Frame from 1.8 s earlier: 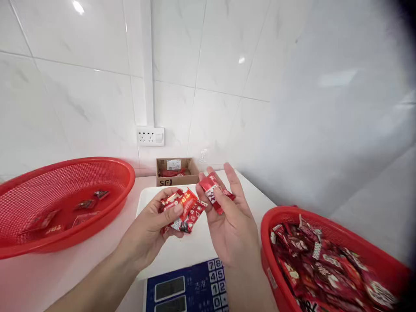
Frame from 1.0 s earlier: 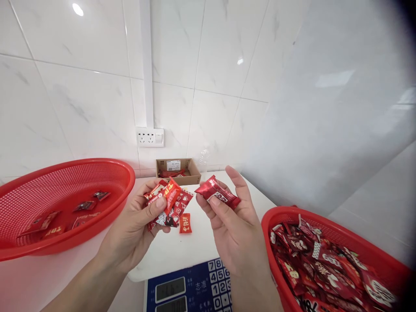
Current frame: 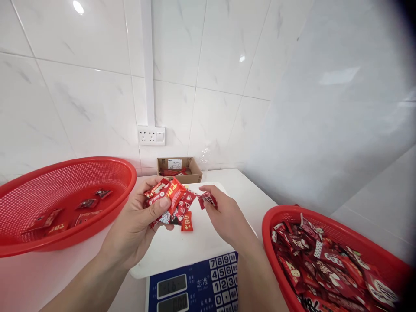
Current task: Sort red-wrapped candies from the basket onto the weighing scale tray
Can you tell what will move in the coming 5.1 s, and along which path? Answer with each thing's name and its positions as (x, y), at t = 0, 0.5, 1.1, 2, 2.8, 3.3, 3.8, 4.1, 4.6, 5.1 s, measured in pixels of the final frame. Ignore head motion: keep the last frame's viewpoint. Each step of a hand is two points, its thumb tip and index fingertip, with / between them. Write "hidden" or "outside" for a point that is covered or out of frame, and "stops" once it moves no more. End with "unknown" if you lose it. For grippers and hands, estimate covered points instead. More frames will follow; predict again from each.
dark red candy packet with white label: (207, 199) (197, 199) (197, 199) (197, 199) (197, 199) (197, 199) (197, 199) hidden hidden hidden
bunch of red candy packets with white circle pattern: (171, 201) (171, 200) (179, 207) (153, 193) (157, 195) (160, 197) (164, 199) (174, 205) (178, 211) (177, 211)
dark red candy packet with black and white picture: (170, 218) (171, 217) (184, 230) (185, 211) (187, 215) (209, 216) (204, 227) (208, 213) stops
orange-red candy packet with yellow letters: (174, 192) (176, 192) (182, 201) (154, 181) (160, 184) (162, 185) (166, 187) (178, 199) (188, 212) (231, 192)
left hand: (174, 196)/(166, 183) (176, 196)/(167, 184) (187, 207)/(184, 192) (157, 184)/(152, 179) (160, 188)/(159, 182) (162, 188)/(160, 183) (168, 191)/(165, 187) (180, 202)/(180, 196) (195, 217)/(191, 198) (180, 200)/(182, 191)
right hand: (207, 202)/(198, 189) (206, 190)/(203, 181) (186, 204)/(175, 196) (192, 204)/(187, 201) (181, 224)/(187, 191) (201, 202)/(197, 195) (198, 217)/(194, 209) (204, 197)/(200, 193) (191, 211)/(189, 208) (240, 182)/(239, 186)

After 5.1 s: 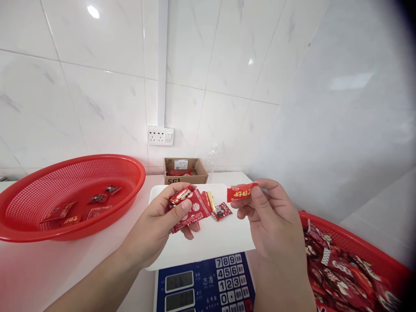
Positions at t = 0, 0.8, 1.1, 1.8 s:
orange-red candy packet with yellow letters: (242, 192) (231, 203) (231, 206) (231, 211)
left hand: (194, 197)/(194, 190) (196, 202)/(199, 197) (195, 201)/(197, 194) (195, 201)/(197, 194)
right hand: (252, 183)/(250, 187) (217, 201)/(220, 195) (214, 203)/(219, 201) (211, 211)/(226, 206)

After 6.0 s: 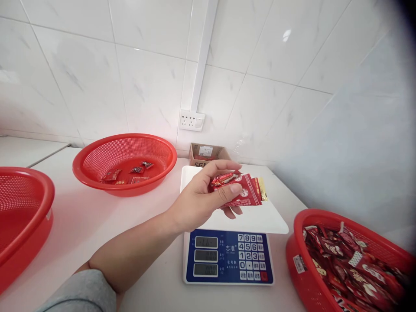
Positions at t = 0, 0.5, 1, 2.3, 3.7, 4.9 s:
bunch of red candy packets with white circle pattern: (240, 191) (243, 193) (244, 202) (250, 226) (251, 231) (247, 219)
red and white candy packet with gold flower: (224, 179) (227, 182) (235, 194) (273, 209) (265, 202) (277, 206)
shiny red candy packet with gold edge: (261, 189) (262, 192) hidden hidden (275, 238) hidden
left hand: (244, 185)/(240, 172) (247, 188)/(241, 172) (250, 203)/(246, 171) (264, 205)/(249, 219) (257, 206)/(243, 215) (256, 206)/(255, 213)

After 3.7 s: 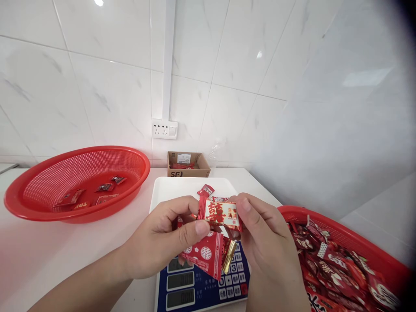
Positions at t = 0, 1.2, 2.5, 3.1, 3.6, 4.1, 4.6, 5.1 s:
bunch of red candy packets with white circle pattern: (204, 251) (204, 236) (200, 223) (203, 248) (191, 280) (195, 273) (188, 279) (187, 283)
red and white candy packet with gold flower: (220, 213) (230, 217) (207, 199) (223, 210) (218, 225) (216, 230) (210, 231) (211, 231)
left hand: (209, 221)/(200, 231) (211, 220)/(213, 226) (206, 207)/(207, 211) (213, 219)/(194, 241) (207, 238)/(182, 254) (209, 243)/(191, 262) (204, 241)/(182, 268) (206, 251)/(187, 263)
right hand: (235, 194)/(235, 229) (213, 217)/(208, 213) (212, 205)/(203, 198) (213, 214)/(217, 221) (215, 228)/(224, 247) (219, 240)/(206, 247) (224, 226)/(220, 236) (225, 219)/(222, 232)

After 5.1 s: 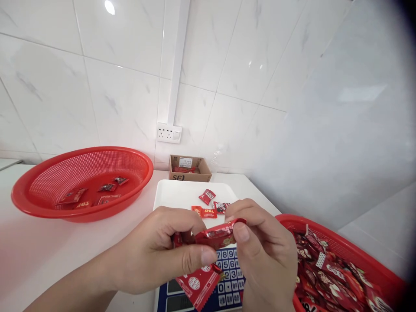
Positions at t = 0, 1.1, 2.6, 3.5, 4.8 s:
bunch of red candy packets with white circle pattern: (198, 281) (213, 265) (215, 277) (214, 280) (217, 280)
red and white candy packet with gold flower: (220, 233) (231, 230) (226, 222) (226, 222) (228, 229)
left hand: (217, 251)/(196, 263) (219, 222)/(207, 247) (218, 229)/(224, 252) (218, 232)/(222, 253) (218, 238)/(198, 260)
right hand: (233, 222)/(230, 234) (228, 213)/(215, 215) (230, 232)/(226, 214) (232, 228)/(226, 216) (237, 220)/(228, 234)

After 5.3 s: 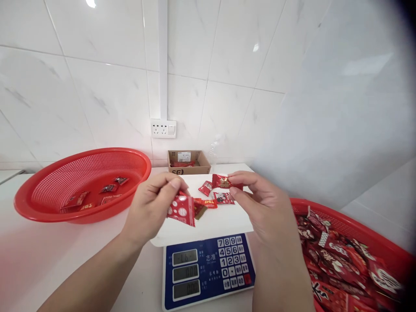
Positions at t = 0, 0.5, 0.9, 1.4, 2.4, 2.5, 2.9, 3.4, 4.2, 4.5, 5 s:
bunch of red candy packets with white circle pattern: (181, 209) (170, 194) (187, 201) (199, 189) (214, 214) (216, 213) stops
red and white candy packet with gold flower: (225, 181) (199, 196) (199, 196) (199, 196) (199, 196) (199, 196) (199, 196) (199, 196) (199, 196) (199, 196) hidden
shiny red candy packet with gold edge: (198, 209) (186, 194) (195, 214) (219, 195) (246, 194) (246, 194) (241, 193) (264, 200) (300, 228) (259, 203) (222, 200)
left hand: (179, 178)/(184, 191) (170, 162)/(173, 168) (184, 176)/(190, 176) (201, 192)/(200, 180) (215, 243)/(214, 229) (218, 247)/(217, 227) (221, 245)/(219, 219) (228, 287)/(244, 214) (235, 298)/(262, 250) (177, 239)/(168, 203) (163, 232)/(162, 197)
right hand: (229, 187)/(225, 181) (224, 180)/(216, 176) (193, 205)/(186, 183) (213, 187)/(213, 182) (244, 181)/(246, 175) (243, 182)/(245, 175) (238, 182)/(240, 175) (277, 180)/(262, 177) (314, 195)/(282, 198) (259, 177)/(247, 183) (215, 184)/(214, 188)

